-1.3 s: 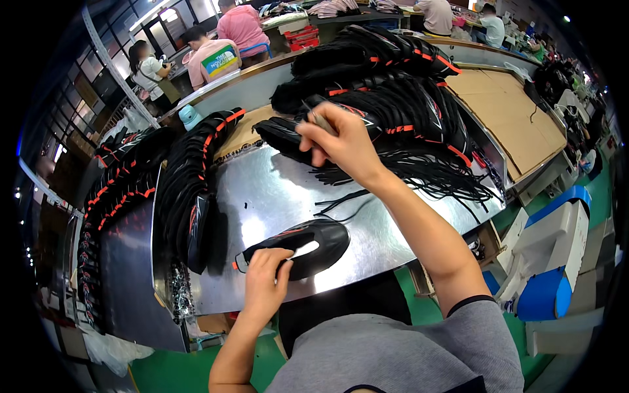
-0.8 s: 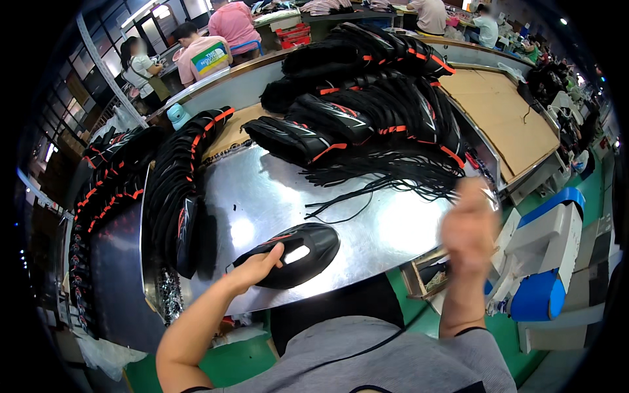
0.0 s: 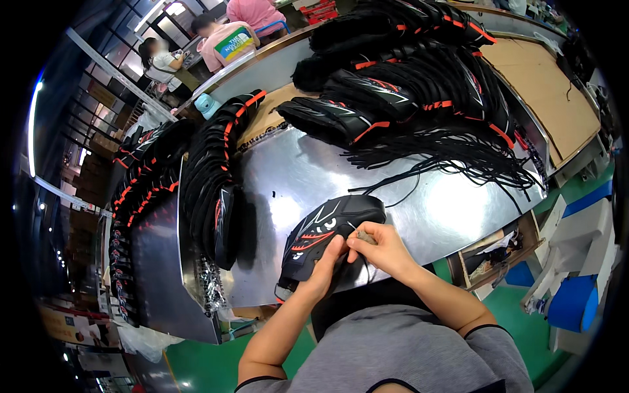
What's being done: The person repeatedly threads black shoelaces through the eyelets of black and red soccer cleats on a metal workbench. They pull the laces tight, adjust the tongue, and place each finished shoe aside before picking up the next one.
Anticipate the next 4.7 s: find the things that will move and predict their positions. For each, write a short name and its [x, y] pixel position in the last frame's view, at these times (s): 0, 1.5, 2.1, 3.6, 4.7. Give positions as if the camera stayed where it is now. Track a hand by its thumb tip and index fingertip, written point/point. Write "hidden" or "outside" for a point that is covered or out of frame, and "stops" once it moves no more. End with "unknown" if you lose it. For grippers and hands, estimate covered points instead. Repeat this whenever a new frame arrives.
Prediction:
black and red shoe upper: [327, 239] [341, 233] [292, 176] [352, 239] [347, 235]
black shoelace: [367, 265] [369, 268] [337, 223] [365, 250] [372, 272]
small metal lacing hook tool: [365, 236] [398, 199] [401, 286] [379, 253] [417, 220]
left hand: [333, 238]/[348, 239] [346, 257]/[345, 240] [287, 206]/[285, 187] [362, 243]/[354, 242] [350, 270]/[360, 258]
right hand: [349, 240]/[350, 244] [380, 204]/[387, 199] [393, 294]/[398, 290] [384, 253]/[385, 250] [399, 234]/[411, 217]

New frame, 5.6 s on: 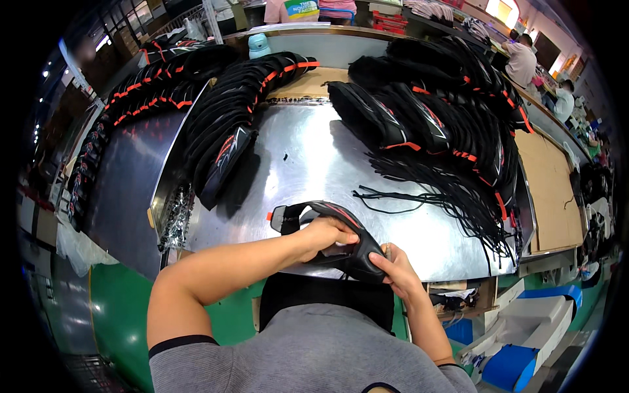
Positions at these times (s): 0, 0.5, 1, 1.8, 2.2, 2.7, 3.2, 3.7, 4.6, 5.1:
black and red shoe upper: [336, 239] [347, 236] [362, 236] [359, 230] [359, 230] [352, 236] stops
black shoelace: [346, 255] [309, 214] [368, 228] [361, 230] [399, 241] [371, 246] [375, 256] [379, 256] [364, 254] [344, 200]
small metal lacing hook tool: [386, 252] [411, 252] [420, 249] [401, 246] [425, 254] [392, 241] [385, 254] [383, 250] [384, 219] [387, 216]
left hand: [354, 239]/[355, 238] [252, 168]/[256, 169] [309, 199]/[314, 198] [344, 220]/[346, 221] [384, 233]/[389, 230] [358, 211]/[355, 239] [368, 239]/[361, 249] [364, 247]/[362, 250] [359, 236]/[354, 233] [260, 162]/[260, 151]
right hand: [370, 253]/[376, 254] [389, 252]/[401, 247] [401, 248]/[412, 248] [391, 239]/[390, 241] [410, 244]/[405, 234] [378, 235]/[381, 227] [373, 256]/[388, 238] [385, 253]/[392, 249] [384, 222]/[385, 219] [386, 219]/[389, 216]

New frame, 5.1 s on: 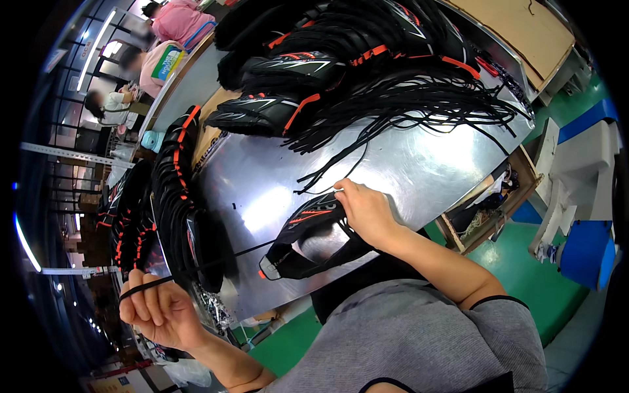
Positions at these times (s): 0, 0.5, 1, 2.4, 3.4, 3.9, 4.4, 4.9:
black shoelace: [246, 252] [340, 235] [338, 234] [331, 253] [344, 249] [344, 250] [344, 250] [338, 250]
small metal lacing hook tool: [338, 191] [350, 186] [350, 247] [337, 250] [346, 233] [342, 231] [342, 232] [325, 225]
left hand: [155, 306]/[153, 297] [332, 257]/[324, 259] [329, 249]/[317, 249] [334, 268]/[331, 269] [330, 247]/[312, 233] [329, 246]/[310, 232] [329, 246]/[309, 233] [320, 248]/[310, 224]
right hand: [338, 195]/[340, 188] [349, 194]/[344, 184] [348, 251]/[351, 239] [336, 255]/[331, 251] [347, 238]/[352, 226] [345, 239]/[347, 222] [342, 238]/[344, 220] [336, 234]/[329, 217]

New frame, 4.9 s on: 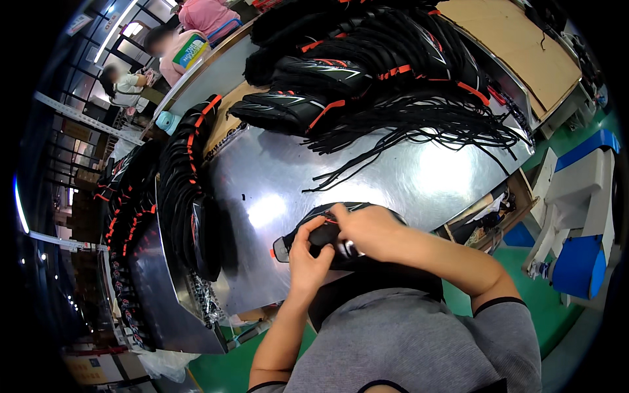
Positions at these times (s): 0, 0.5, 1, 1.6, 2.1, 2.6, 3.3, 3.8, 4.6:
black and red shoe upper: [336, 234] [343, 226] [348, 221] [325, 206] [330, 220] [327, 220] [331, 221] [331, 222] [336, 236]
black shoelace: [347, 248] [354, 233] [353, 228] [336, 208] [355, 220] [346, 218] [348, 225] [355, 243] [369, 209]
small metal lacing hook tool: [337, 222] [362, 203] [387, 240] [384, 230] [375, 229] [362, 217] [360, 239] [397, 226] [460, 75]
left hand: [328, 245]/[321, 221] [334, 231]/[319, 209] [341, 252]/[332, 236] [336, 232]/[331, 230] [335, 242]/[333, 231] [344, 240]/[332, 233] [349, 244]/[340, 241] [338, 254]/[338, 249] [339, 259]/[339, 252]
right hand: [347, 232]/[342, 215] [366, 207]/[366, 200] [379, 245]/[386, 235] [362, 237]/[368, 238] [359, 240]/[359, 234] [350, 218]/[351, 212] [357, 237]/[364, 229] [378, 235]/[373, 223] [403, 98]/[395, 88]

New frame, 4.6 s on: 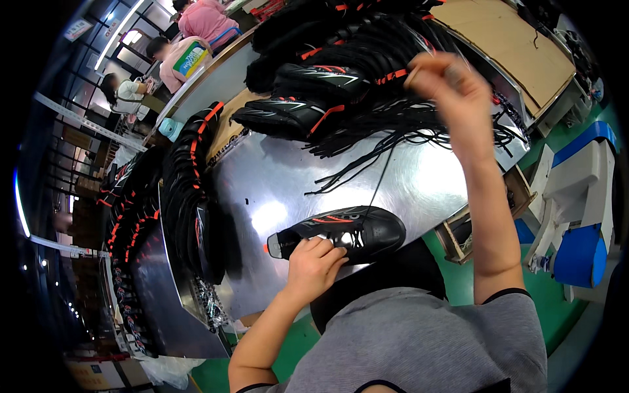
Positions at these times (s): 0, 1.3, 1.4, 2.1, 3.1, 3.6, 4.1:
black and red shoe upper: [339, 235] [328, 235] [328, 235] [335, 231] [337, 223] stops
black shoelace: [371, 204] [347, 248] [348, 249] [346, 233] [345, 227] [349, 223] [346, 215]
small metal lacing hook tool: [452, 76] [342, 230] [338, 229] [361, 208] [357, 269] [382, 241] [362, 225]
left hand: [342, 258]/[343, 250] [332, 240]/[327, 228] [332, 241]/[327, 229] [328, 233]/[303, 205] [316, 211]/[325, 209] [330, 249]/[326, 238] [338, 245]/[326, 236]
right hand: [400, 99]/[392, 91] [352, 240]/[347, 223] [350, 241]/[343, 220] [362, 211]/[361, 206] [351, 260]/[349, 256] [366, 244]/[365, 243] [343, 228]/[344, 229]

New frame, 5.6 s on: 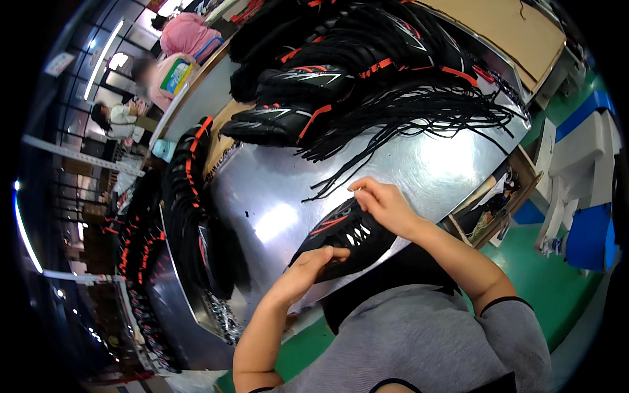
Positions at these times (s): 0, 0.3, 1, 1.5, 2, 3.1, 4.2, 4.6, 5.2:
black and red shoe upper: [344, 241] [347, 241] [340, 252] [230, 279] [231, 255] [214, 268] [182, 312] [177, 313] [177, 313]
small metal lacing hook tool: [360, 191] [359, 190] [333, 216] [320, 244] [253, 237] [261, 247] hidden hidden [341, 202]
nested stack of black and red shoe uppers: [187, 201] [187, 201] [187, 201] [187, 201] [195, 216] [194, 210] [154, 256] [153, 250] [153, 250]
black and red shoe upper: [270, 127] [270, 127] [270, 127] [270, 127] [270, 127] [270, 127] [270, 127] [270, 127] [267, 142]
left hand: [335, 253]/[346, 253] [333, 266]/[335, 262] [305, 285]/[316, 270] [242, 250]/[236, 252] [218, 213]/[214, 220] [188, 223]/[186, 218] [154, 284]/[162, 273] [237, 243]/[227, 231] [245, 145]/[261, 139]
right hand: [359, 197]/[357, 194] [350, 200]/[350, 194] [350, 201]/[347, 197] [344, 220]/[341, 221] [298, 226]/[285, 209] [182, 142]/[164, 133] [172, 222]/[155, 218] [321, 243]/[305, 233] [346, 207]/[339, 209]

